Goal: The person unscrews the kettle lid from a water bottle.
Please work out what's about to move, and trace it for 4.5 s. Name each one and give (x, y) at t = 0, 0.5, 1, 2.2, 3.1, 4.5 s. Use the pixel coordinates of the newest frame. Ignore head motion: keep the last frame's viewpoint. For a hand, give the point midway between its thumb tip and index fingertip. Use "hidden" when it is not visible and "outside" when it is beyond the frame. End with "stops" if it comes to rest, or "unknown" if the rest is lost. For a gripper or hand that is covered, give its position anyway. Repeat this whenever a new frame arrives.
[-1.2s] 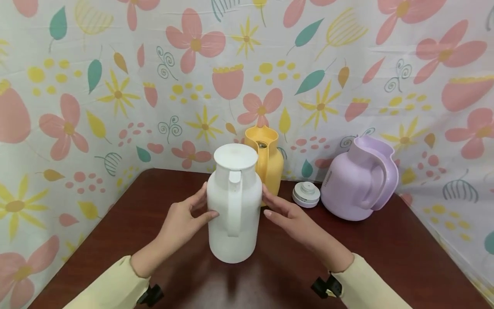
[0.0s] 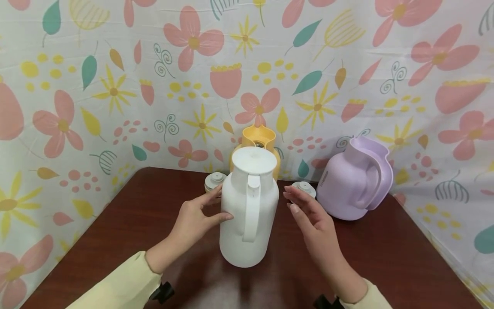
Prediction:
left hand: (236, 199) (235, 199) (235, 199) (260, 159) (264, 164) (267, 157)
right hand: (294, 197) (255, 207) (252, 214) stops

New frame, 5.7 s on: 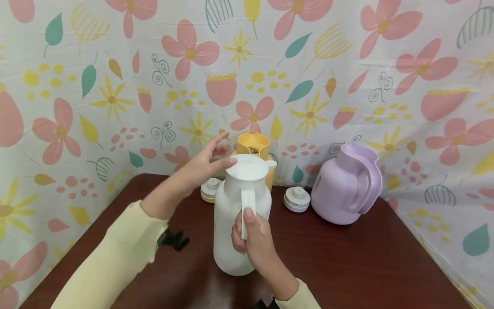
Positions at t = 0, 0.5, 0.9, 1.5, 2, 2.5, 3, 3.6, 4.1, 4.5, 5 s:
left hand: (244, 149) (260, 163) (261, 159) (244, 154) (251, 160) (257, 165) (259, 163) (253, 158) (261, 163) (258, 164) (247, 139)

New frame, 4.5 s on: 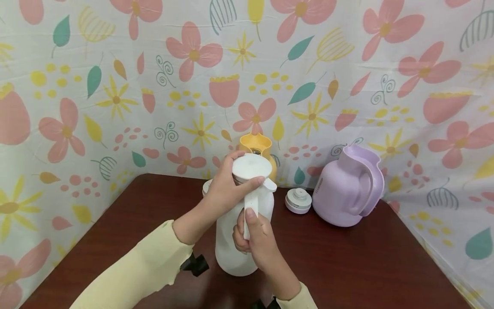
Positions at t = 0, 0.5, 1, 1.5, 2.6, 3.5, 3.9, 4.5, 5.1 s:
left hand: (260, 164) (250, 140) (264, 161) (263, 161) (262, 162) (262, 166) (246, 142) (258, 163) (261, 164)

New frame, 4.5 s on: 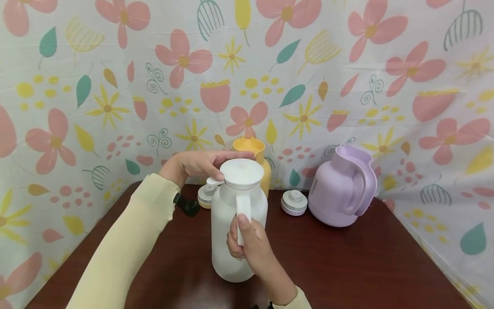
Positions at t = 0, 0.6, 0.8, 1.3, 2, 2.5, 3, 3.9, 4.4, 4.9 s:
left hand: (250, 166) (253, 167) (252, 167) (252, 166) (251, 164) (251, 163) (244, 147) (255, 167) (251, 165) (245, 155)

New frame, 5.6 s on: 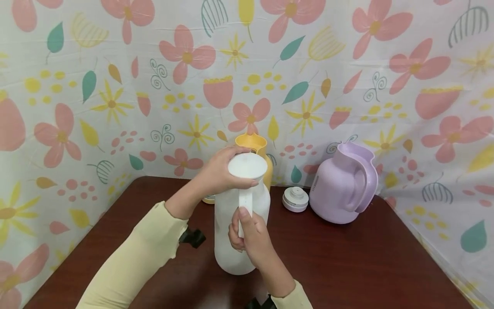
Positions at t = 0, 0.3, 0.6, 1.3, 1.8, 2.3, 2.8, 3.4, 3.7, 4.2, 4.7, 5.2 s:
white screw lid with lever: (248, 167) (248, 167) (248, 167) (243, 151) (229, 144) (195, 158) (175, 181) (182, 232) (185, 242) (189, 252) (189, 249) (188, 248)
left hand: (262, 167) (262, 166) (262, 166) (258, 147) (243, 139) (202, 148) (185, 168) (189, 219) (193, 230) (188, 239) (192, 245) (196, 248)
right hand: (246, 221) (246, 220) (246, 221) (246, 222) (246, 221) (246, 222) (246, 221) (245, 221) (245, 220) (245, 221) (245, 222) (244, 232)

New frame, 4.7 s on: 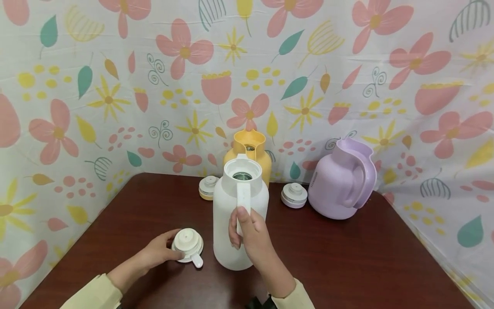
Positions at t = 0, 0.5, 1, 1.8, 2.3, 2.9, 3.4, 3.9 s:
white thermos jug: (240, 217) (240, 218) (235, 215) (198, 197) (184, 186) (175, 172) (173, 165) hidden
white screw lid with lever: (188, 245) (187, 244) (185, 244) (155, 224) (147, 208) (149, 195) (148, 189) hidden
left hand: (191, 242) (195, 244) (192, 243) (160, 225) (153, 210) (152, 199) (150, 195) unknown
right hand: (244, 219) (242, 229) (245, 225) (211, 204) (193, 188) (183, 172) (178, 162) unknown

